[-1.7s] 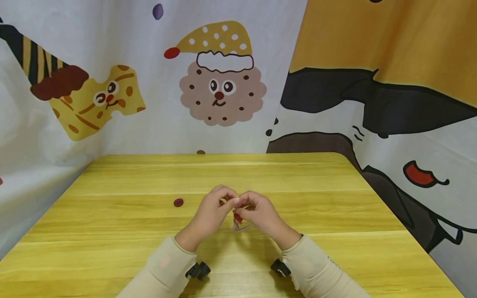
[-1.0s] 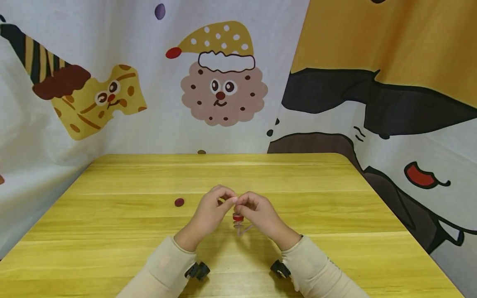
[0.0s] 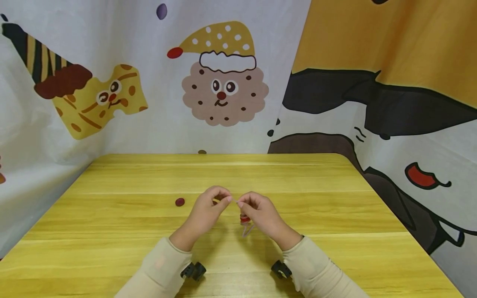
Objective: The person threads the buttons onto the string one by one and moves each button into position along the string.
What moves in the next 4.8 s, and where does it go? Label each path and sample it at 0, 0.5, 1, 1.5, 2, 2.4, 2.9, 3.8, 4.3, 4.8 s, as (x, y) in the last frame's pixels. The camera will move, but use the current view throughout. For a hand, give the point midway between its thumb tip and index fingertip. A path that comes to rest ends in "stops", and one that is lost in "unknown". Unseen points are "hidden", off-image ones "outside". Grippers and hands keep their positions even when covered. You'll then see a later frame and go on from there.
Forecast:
left hand: (233, 198) (231, 198) (220, 195) (203, 188) (194, 184) (190, 183) (187, 186) (183, 193) (183, 197) (184, 203)

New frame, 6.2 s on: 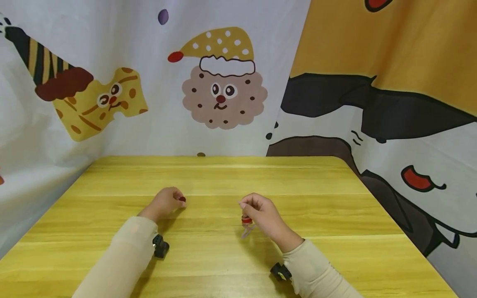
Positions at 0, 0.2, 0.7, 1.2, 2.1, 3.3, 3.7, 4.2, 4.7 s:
dark red button: (182, 199) (186, 195) (198, 190) (210, 189) (226, 193) (234, 198) (235, 200) stops
left hand: (184, 203) (188, 198) (201, 192) (213, 191) (230, 195) (239, 200) unknown

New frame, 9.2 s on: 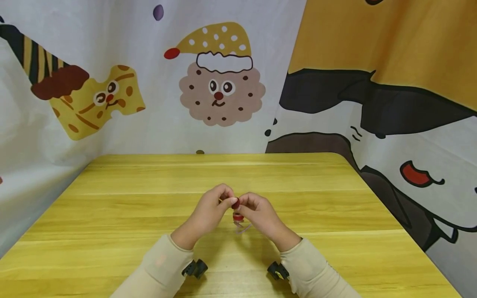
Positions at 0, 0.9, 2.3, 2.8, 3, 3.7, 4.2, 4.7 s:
dark red button: (236, 204) (234, 204) (233, 211) (232, 220) stops
string with threaded buttons: (238, 219) (234, 215) (233, 225) stops
left hand: (236, 201) (236, 198) (234, 193) (232, 193) (230, 193) (220, 198) (215, 200) (209, 202)
right hand: (235, 208) (239, 201) (232, 210) (233, 211) (236, 212) (248, 213) (257, 216) (264, 220)

